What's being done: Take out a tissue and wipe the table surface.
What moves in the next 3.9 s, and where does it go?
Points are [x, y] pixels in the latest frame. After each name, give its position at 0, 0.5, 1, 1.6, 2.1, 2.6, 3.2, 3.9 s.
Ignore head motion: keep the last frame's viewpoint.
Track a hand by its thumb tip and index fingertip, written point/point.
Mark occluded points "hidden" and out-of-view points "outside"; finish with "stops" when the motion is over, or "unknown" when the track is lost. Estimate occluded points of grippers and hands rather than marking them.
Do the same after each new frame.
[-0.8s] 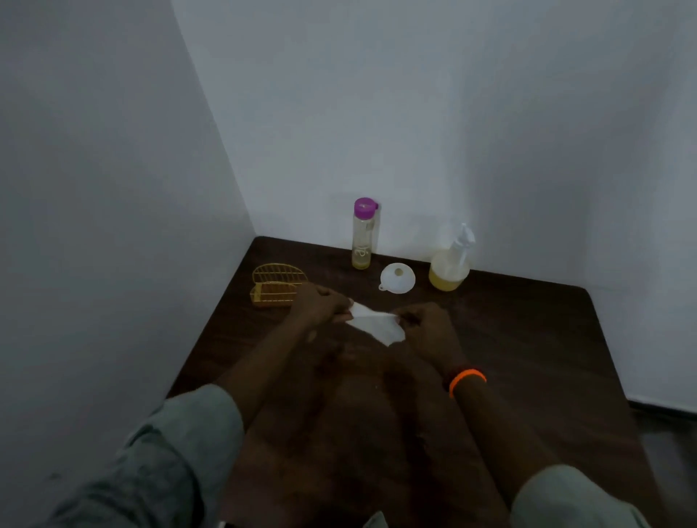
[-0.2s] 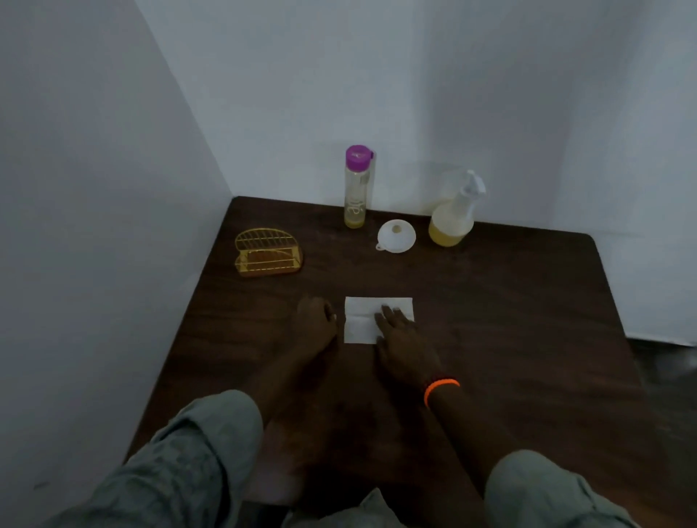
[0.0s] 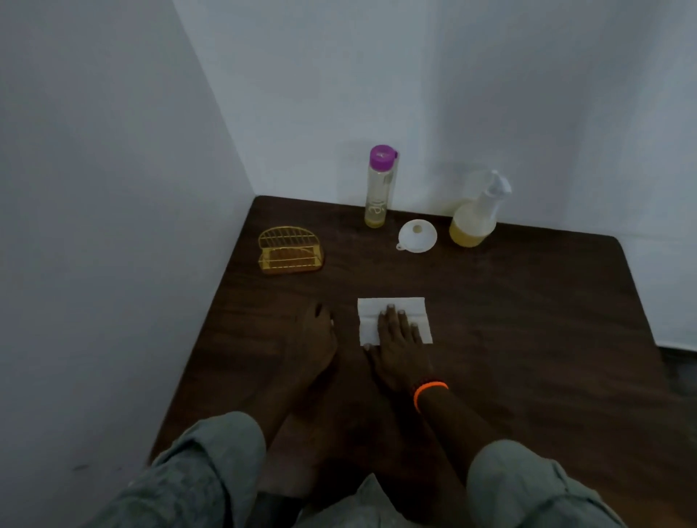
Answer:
white paper tissue: [394, 320] [369, 343] [461, 367] [358, 393] [488, 418] [338, 441] [507, 476] [369, 487]
left hand: [330, 323]/[328, 313] [312, 351]/[310, 328] [339, 357]/[339, 331] [326, 395]/[320, 351] [345, 396]/[354, 355] [314, 418]/[310, 374] [370, 425]/[370, 390] [324, 465]/[309, 431]
right hand: [368, 342]/[384, 310] [347, 373]/[364, 332] [417, 381]/[454, 350] [334, 442]/[354, 385] [435, 436]/[482, 401] [295, 513]/[321, 441] [461, 496]/[503, 458] outside/[358, 474]

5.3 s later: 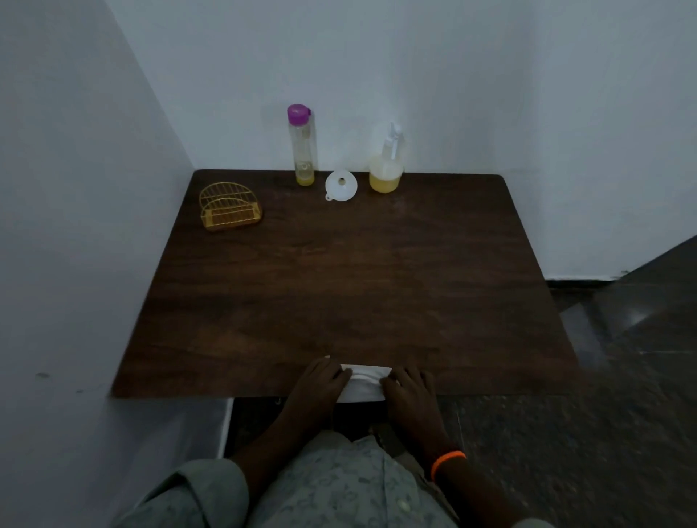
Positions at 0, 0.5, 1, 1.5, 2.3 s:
white paper tissue: [365, 383] [363, 421] [416, 346] [522, 325] [549, 282]
left hand: [346, 398]/[346, 378] [334, 419]/[347, 411] [396, 336]/[392, 318] [500, 312]/[497, 300] [537, 267]/[531, 266]
right hand: [392, 404]/[389, 398] [388, 422]/[388, 419] [438, 356]/[441, 342] [552, 333]/[551, 326] [562, 289]/[560, 287]

